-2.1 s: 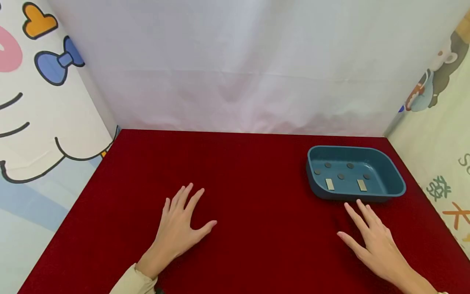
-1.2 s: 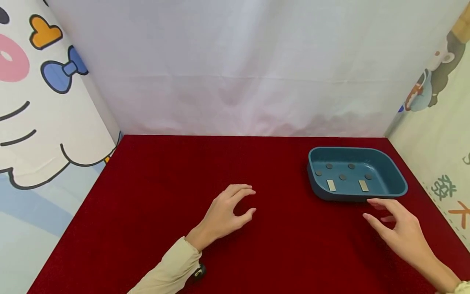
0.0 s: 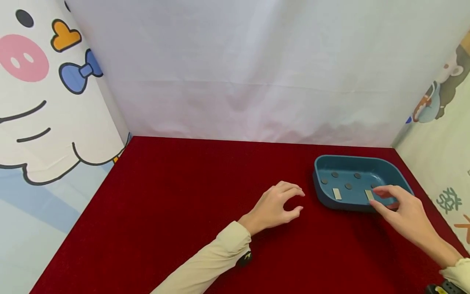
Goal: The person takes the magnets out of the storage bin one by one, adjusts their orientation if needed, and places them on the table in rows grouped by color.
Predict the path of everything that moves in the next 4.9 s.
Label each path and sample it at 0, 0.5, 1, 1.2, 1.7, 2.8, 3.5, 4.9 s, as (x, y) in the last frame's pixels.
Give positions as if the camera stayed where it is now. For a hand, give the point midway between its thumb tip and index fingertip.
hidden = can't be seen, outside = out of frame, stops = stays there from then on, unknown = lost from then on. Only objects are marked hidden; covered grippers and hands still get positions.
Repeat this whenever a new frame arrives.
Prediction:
left hand: (296, 198) (304, 197) (314, 194) (317, 196) (322, 196) stops
right hand: (359, 194) (350, 190) (346, 186) (344, 185) (340, 182) (329, 188) (327, 190) (334, 192)

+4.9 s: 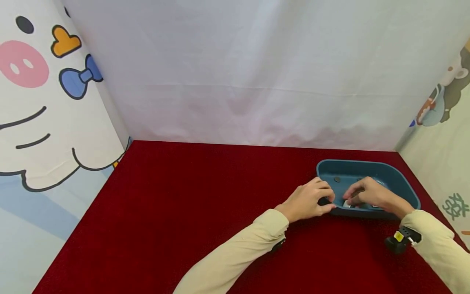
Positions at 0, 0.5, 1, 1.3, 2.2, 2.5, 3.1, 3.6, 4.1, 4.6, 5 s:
silver rectangular magnet: (347, 203) (347, 199) (351, 196) (352, 197) (357, 203) (357, 206) (356, 210) (354, 213) (352, 220) (349, 224) (345, 226)
right hand: (336, 197) (340, 191) (346, 188) (347, 189) (354, 196) (354, 199) (354, 202) (352, 205) (350, 212) (347, 215) (344, 218)

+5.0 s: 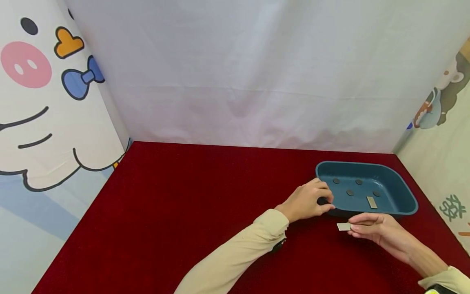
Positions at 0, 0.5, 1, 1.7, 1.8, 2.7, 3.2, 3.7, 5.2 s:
silver rectangular magnet: (344, 226) (341, 231) (337, 231) (334, 234) stops
right hand: (343, 219) (339, 223) (335, 224) (330, 226) (330, 226) (330, 230) (330, 232) (333, 230) (351, 204)

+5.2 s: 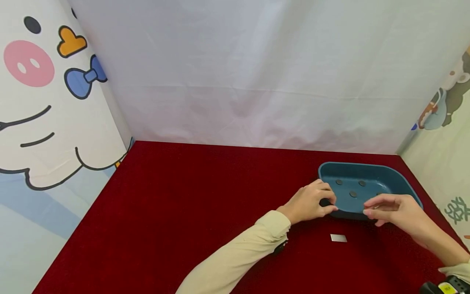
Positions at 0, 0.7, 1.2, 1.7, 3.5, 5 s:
right hand: (354, 205) (359, 196) (363, 194) (360, 192) (363, 202) (361, 202)

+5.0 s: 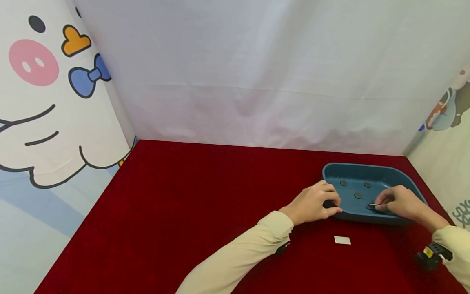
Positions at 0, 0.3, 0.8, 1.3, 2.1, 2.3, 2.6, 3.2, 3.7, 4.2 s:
silver rectangular magnet: (374, 206) (377, 206) (376, 202) (377, 201) (383, 207) (384, 208) (384, 211) (386, 219) (383, 224) (380, 230)
right hand: (366, 204) (368, 201) (368, 196) (369, 195) (377, 199) (378, 200) (378, 204) (381, 211) (378, 216) (374, 222)

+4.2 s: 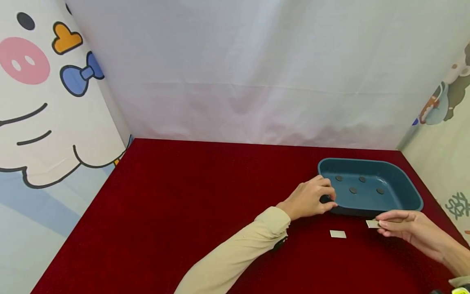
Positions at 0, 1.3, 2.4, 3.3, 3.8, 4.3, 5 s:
silver rectangular magnet: (374, 224) (366, 234) (362, 236) (352, 238) stops
right hand: (369, 216) (362, 225) (356, 230) (355, 233) (348, 230) (336, 231) (338, 232)

